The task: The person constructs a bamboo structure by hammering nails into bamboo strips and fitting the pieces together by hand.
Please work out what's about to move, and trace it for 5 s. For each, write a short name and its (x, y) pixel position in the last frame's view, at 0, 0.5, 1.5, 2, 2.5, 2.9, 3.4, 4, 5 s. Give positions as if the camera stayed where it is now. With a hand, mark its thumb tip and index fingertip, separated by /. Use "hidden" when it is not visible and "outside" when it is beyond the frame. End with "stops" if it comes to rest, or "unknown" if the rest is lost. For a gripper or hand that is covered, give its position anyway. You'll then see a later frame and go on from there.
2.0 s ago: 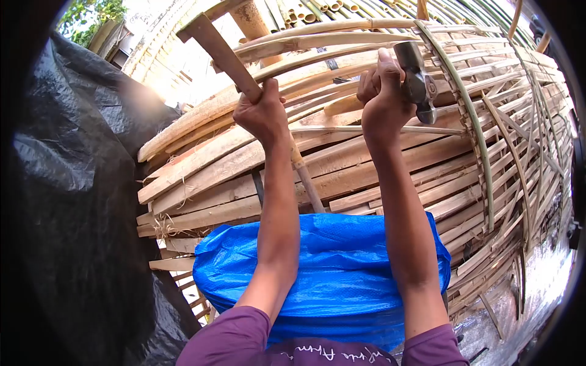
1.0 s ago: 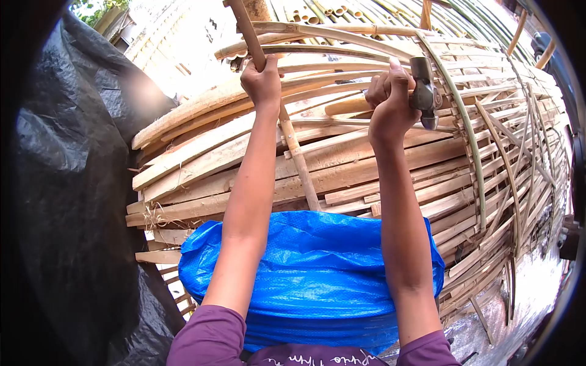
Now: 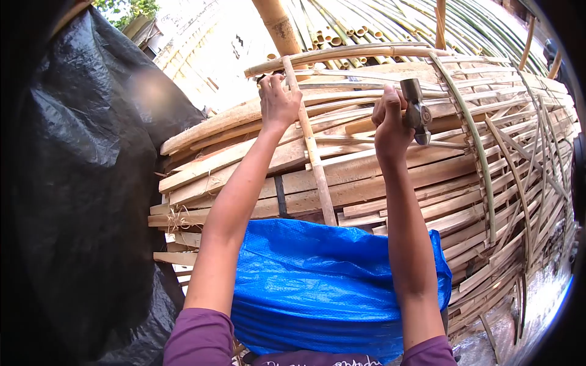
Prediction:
ball-peen hammer with wooden handle: (389, 119) (392, 121) (416, 124) (369, 145) (388, 205) stops
bamboo rail with nailed slats: (341, 108) (345, 112) (358, 112) (363, 118) (363, 118) (355, 110) (359, 108) (360, 105) (394, 21)
left hand: (297, 92)/(280, 77) (333, 176)/(333, 181) (314, 178)/(314, 186) (287, 169)/(282, 167) (264, 143)/(257, 139) stops
right hand: (388, 85)/(386, 113) (390, 88)/(389, 115) (432, 89)/(426, 122) (320, 110)/(323, 123) (370, 191)/(372, 182) (379, 148)/(386, 138) (377, 143)/(385, 142) (371, 142)/(385, 139) outside

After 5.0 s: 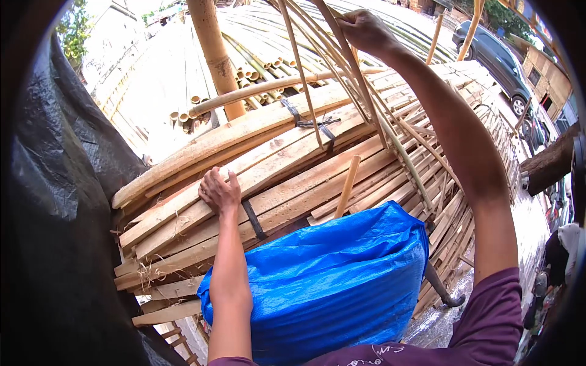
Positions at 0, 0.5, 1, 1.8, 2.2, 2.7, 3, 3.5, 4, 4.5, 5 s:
bamboo rail with nailed slats: (337, 55) (393, 40) (238, 140) (231, 193) (232, 192) (163, 122) (167, 72) (314, 31) (401, 116) (323, 33) (260, 60)
thin dark-edged bamboo slat: hidden hidden (262, 170) (268, 222) (266, 229) (232, 170) (215, 131) (303, 96) (375, 125) (313, 109) (296, 93)
pale bamboo slat: hidden hidden (227, 200) (220, 251) (226, 253) (162, 208) (147, 135) (270, 177) (349, 202) (303, 173) (242, 135)
left hand: (229, 173)/(216, 169) (190, 138)/(189, 141) (98, 243)/(135, 222) (150, 323)/(150, 287) (159, 324)/(145, 288) unknown
right hand: (331, 22)/(335, 32) outside (275, 170)/(284, 173) (272, 216)/(279, 203) (314, 230)/(320, 220) (299, 191)/(300, 187) (278, 177)/(285, 174) (301, 154)/(301, 147) (311, 162)/(306, 160) (318, 154)/(323, 150) (350, 139)/(354, 133)

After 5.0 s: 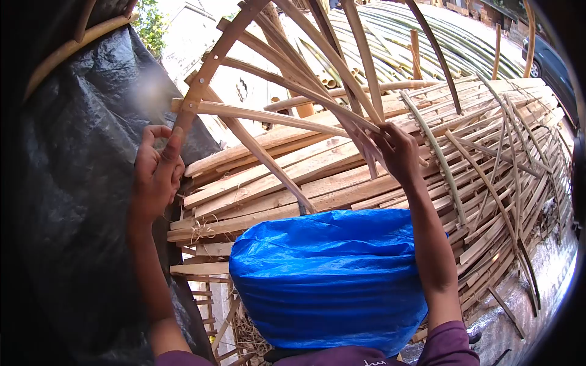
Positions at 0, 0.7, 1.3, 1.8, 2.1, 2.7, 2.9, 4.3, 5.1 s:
bamboo rail with nailed slats: (293, 73) (283, 92) (281, 92) (279, 85) (317, 86) (336, 86) (331, 88) (333, 141) (337, 143)
thin dark-edged bamboo slat: (311, 94) (296, 118) (286, 123) (330, 90) (388, 28) (406, 125) (397, 161) (435, 210) (468, 195)
pale bamboo slat: (279, 120) (264, 133) (264, 118) (273, 106) (297, 104) (296, 104) (293, 104) (288, 154) (289, 163)
left hand: (173, 130)/(172, 137) (182, 115)/(167, 124) (185, 120)/(172, 125) (191, 116)/(177, 122) (202, 103)/(186, 109) (234, 83)/(215, 73) (228, 76)/(206, 64) (293, 202)/(285, 198) (303, 213)/(294, 209)
right hand: (372, 135)/(377, 131) (338, 158)/(349, 161) (328, 164)/(343, 177) (387, 120)/(405, 131) (417, 82)/(440, 75) (438, 145)/(449, 148) (426, 185)/(435, 185) (452, 240)/(454, 240) (477, 233)/(481, 229)

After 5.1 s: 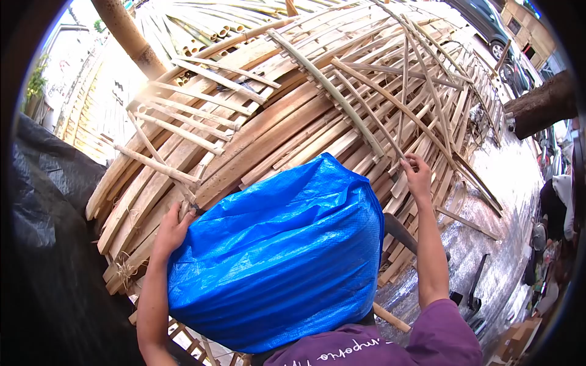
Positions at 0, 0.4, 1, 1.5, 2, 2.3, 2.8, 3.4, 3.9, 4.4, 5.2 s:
ball-peen hammer with wooden handle: hidden hidden hidden hidden (227, 231) (222, 224) (210, 230) (257, 191) (282, 200) (266, 160) (226, 180)
bamboo rail with nailed slats: (200, 117) (199, 117) (191, 129) (181, 135) (180, 135) (175, 138) (178, 136) (179, 138) (181, 135) (184, 131) (184, 135)
thin dark-edged bamboo slat: (378, 124) (376, 123) (375, 119) (349, 139) stops
left hand: (192, 213)/(183, 211) (193, 213)/(185, 211) (191, 208)/(185, 206) (182, 202)/(176, 203) (185, 207)/(179, 205) (181, 208)/(174, 205) (185, 208)/(178, 203) (188, 209)/(180, 203) (189, 207)/(182, 202) (195, 206)/(188, 203) (200, 213)/(189, 201)
right hand: (403, 160)/(406, 155) (404, 160)/(398, 161) (406, 159)/(409, 152) (254, 185)/(248, 180) (237, 241)/(242, 238) (220, 225)/(224, 215) (210, 235)/(209, 226) (291, 180)/(290, 172) (313, 201)/(297, 188) (322, 175)/(306, 152) (271, 202)/(260, 180)

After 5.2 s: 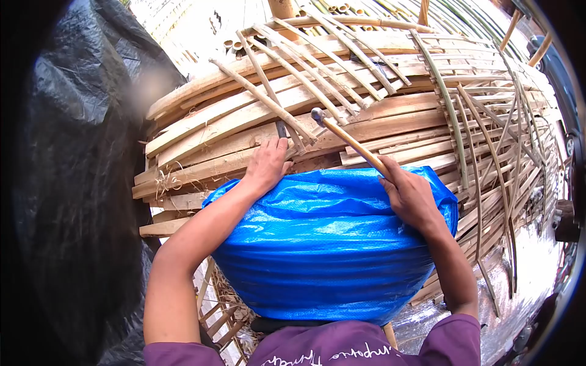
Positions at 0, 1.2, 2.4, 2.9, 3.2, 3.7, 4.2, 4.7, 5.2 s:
ball-peen hammer with wooden handle: (351, 141) (412, 107) (357, 112) (342, 107) (342, 105) (349, 118) (356, 122) (366, 118) (363, 119)
bamboo rail with nailed slats: (311, 81) (313, 71) (324, 60) (324, 64) (323, 64) (323, 66) stops
pale bamboo slat: (266, 100) (268, 89) (269, 75) (269, 76) (269, 76) (269, 75) (274, 80) (277, 84) (277, 84)
left hand: (291, 160)/(286, 143) (299, 140)/(289, 132) (297, 124)/(285, 100) (290, 121)/(282, 101) (289, 121)/(284, 101) (293, 119)/(287, 106) (296, 129)/(292, 121) (299, 133)/(292, 126) (297, 134)/(291, 127)
right hand: (384, 181)/(383, 157) (418, 158)/(421, 140) (377, 156)/(380, 136) (366, 154)/(369, 129) (367, 154)/(371, 128) (369, 157)/(371, 136) (372, 161)/(375, 141) (392, 152)/(397, 146) (391, 151)/(392, 145)

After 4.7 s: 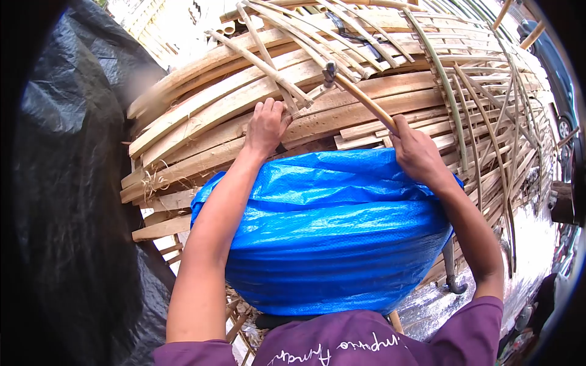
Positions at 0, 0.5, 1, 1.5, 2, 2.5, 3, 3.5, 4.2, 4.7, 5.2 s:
pale bamboo slat: (264, 67) (263, 67) (255, 65) (256, 68) (240, 88) (234, 94) (232, 90) (258, 91) (514, 105) (467, 156) (467, 156)
left hand: (290, 119)/(283, 111) (288, 120)/(282, 112) (288, 118)/(285, 110) (293, 118)/(284, 103) (295, 125)/(281, 105) (288, 106)/(279, 84) (260, 84)/(264, 76) (288, 81)/(289, 73) (517, 188)/(536, 188) (263, 109)/(256, 104) (285, 128)/(271, 104)
right hand: (393, 135)/(398, 129) (390, 134)/(392, 127) (384, 131)/(385, 124) (392, 137)/(397, 132) (391, 139)/(396, 132) (392, 138)/(396, 131) (392, 138)/(398, 131) (394, 137)/(399, 133) (397, 143)/(401, 137) (396, 140)/(400, 135) (393, 134)/(399, 130)

